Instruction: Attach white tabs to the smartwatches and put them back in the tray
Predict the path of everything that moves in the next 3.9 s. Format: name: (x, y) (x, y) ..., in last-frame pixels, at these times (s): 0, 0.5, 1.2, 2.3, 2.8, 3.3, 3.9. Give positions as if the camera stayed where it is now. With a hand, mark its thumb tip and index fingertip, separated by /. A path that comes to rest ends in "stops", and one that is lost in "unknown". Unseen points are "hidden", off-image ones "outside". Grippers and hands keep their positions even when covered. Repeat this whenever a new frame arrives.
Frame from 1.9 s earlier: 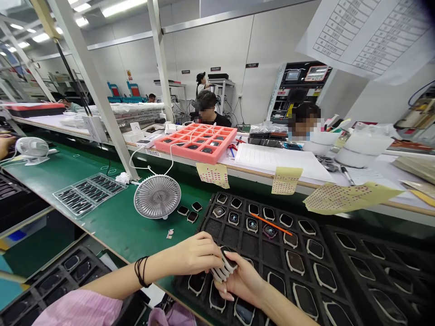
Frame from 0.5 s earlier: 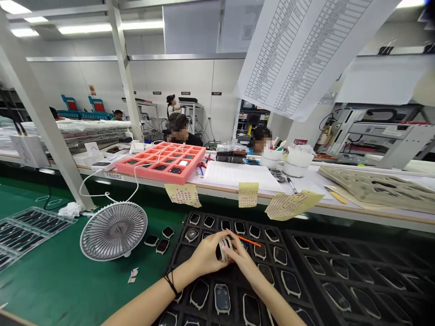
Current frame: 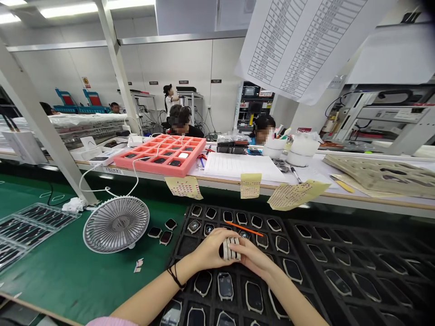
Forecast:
stack of silver smartwatches: (230, 249) (238, 240) (235, 242) (236, 239) stops
left hand: (236, 262)/(238, 238) (232, 249)/(228, 227) (215, 226)/(213, 224) stops
right hand: (229, 246)/(224, 241) (232, 240)/(229, 231) (229, 240)/(228, 233) (230, 237)/(230, 229) stops

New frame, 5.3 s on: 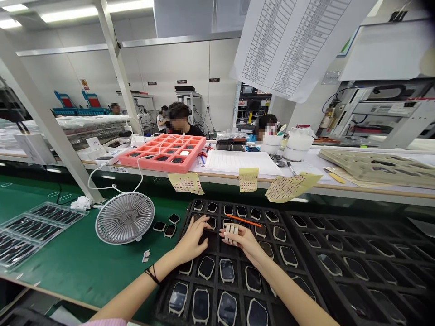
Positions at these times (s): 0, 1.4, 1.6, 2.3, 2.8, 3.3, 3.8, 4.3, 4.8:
left hand: (206, 241)/(213, 230) (224, 237)/(226, 237) (234, 239)/(230, 248) (228, 229)/(227, 236) (228, 228)/(227, 236) (230, 234)/(231, 234) (230, 231)/(228, 236) (228, 225)/(227, 231) (224, 234)/(228, 240)
right hand: (226, 233)/(224, 225) (234, 236)/(227, 220) (232, 242)/(225, 221) (231, 235)/(231, 230) (230, 236)/(228, 230) (230, 233)/(229, 229) (231, 232)/(224, 225) (236, 232)/(234, 228) (256, 245)/(253, 241)

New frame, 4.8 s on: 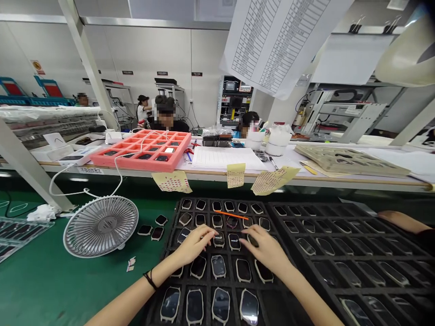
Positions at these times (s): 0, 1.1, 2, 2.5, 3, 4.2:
small stack of silver smartwatches: hidden (253, 244) (239, 235) (208, 241) (218, 254) (208, 257)
left hand: (214, 232)/(219, 237) (144, 250)/(148, 255) (127, 266)/(131, 266) (185, 251)/(183, 250) (206, 247)/(197, 238) (199, 243)/(194, 249)
right hand: (244, 239)/(242, 235) (251, 238)/(252, 234) (239, 227)/(234, 222) (209, 234)/(205, 227) (218, 250)/(216, 236) (208, 259)/(214, 242)

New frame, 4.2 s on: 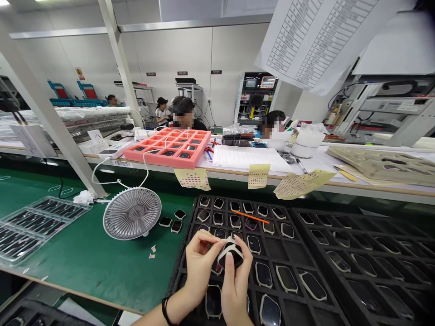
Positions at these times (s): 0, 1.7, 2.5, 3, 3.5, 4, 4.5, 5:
small stack of silver smartwatches: (230, 254) (223, 266) (225, 265) (224, 263) (227, 263) (233, 263) (238, 260) (247, 248)
small white tab: (154, 248) hidden hidden (171, 243) (218, 251) (226, 253) (232, 252) hidden
left hand: (221, 239)/(216, 244) (153, 247)/(153, 250) (168, 243)/(166, 243) (173, 242)/(172, 246) (216, 261)/(224, 255) (221, 261)/(226, 255) (223, 267)/(234, 259) (241, 269)/(241, 230)
right hand: (230, 256)/(235, 240) (225, 263)/(222, 249) (226, 261)/(222, 249) (227, 258)/(223, 248) (229, 263)/(228, 250) (232, 267)/(234, 252) (236, 264)/(239, 249) (244, 246)/(247, 225)

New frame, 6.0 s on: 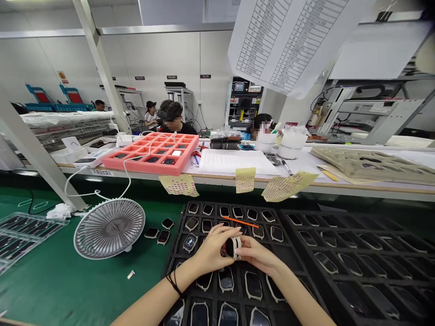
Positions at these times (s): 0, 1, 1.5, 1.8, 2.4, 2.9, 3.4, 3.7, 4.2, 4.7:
small stack of silver smartwatches: (233, 246) (240, 236) (242, 236) (245, 232) (245, 233) (245, 234) (244, 234) (240, 240) (240, 246) (239, 246)
left hand: (230, 256)/(242, 230) (231, 253)/(236, 226) (224, 246)/(235, 231) (218, 239)/(229, 231) (195, 233)/(196, 240) (192, 236)/(194, 237) (205, 234)/(208, 234) (231, 248)/(239, 227) (231, 251)/(246, 236) (230, 252)/(245, 237)
right hand: (235, 252)/(227, 241) (239, 237)/(234, 229) (239, 236)/(236, 228) (243, 233)/(240, 226) (242, 234)/(239, 226) (242, 234)/(239, 227) (242, 234)/(238, 227) (238, 244)/(233, 232) (237, 250)/(232, 237) (236, 251)/(231, 238)

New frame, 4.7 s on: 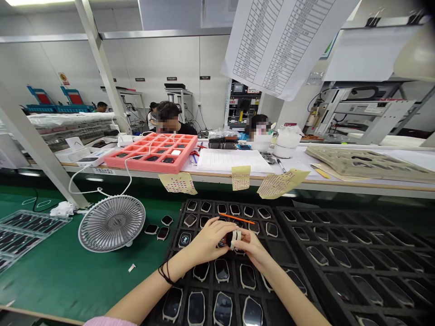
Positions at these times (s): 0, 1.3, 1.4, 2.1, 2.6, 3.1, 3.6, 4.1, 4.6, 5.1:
orange plastic stick: (237, 218) (237, 218) (237, 218) (237, 218) (244, 216) (219, 207) (164, 229) (163, 234) (160, 238) (162, 230)
silver smartwatch: (192, 206) (192, 206) (192, 206) (192, 206) (192, 206) (192, 206) (192, 206) (191, 206) (189, 205) (174, 221)
left hand: (225, 245)/(240, 230) (226, 245)/(240, 231) (228, 245)/(240, 231) (266, 253)/(264, 237) (235, 215)/(238, 216) (211, 210)/(216, 210) (161, 234)/(167, 234) (159, 239)/(165, 240) (156, 243)/(162, 243) (165, 232)/(169, 245)
right hand: (231, 243)/(227, 231) (232, 243)/(228, 233) (233, 244)/(228, 232) (285, 236)/(278, 234) (267, 246)/(262, 233) (233, 231)/(227, 224) (194, 209)/(190, 203) (191, 207)/(190, 199) (186, 207)/(188, 200) (169, 211)/(171, 216)

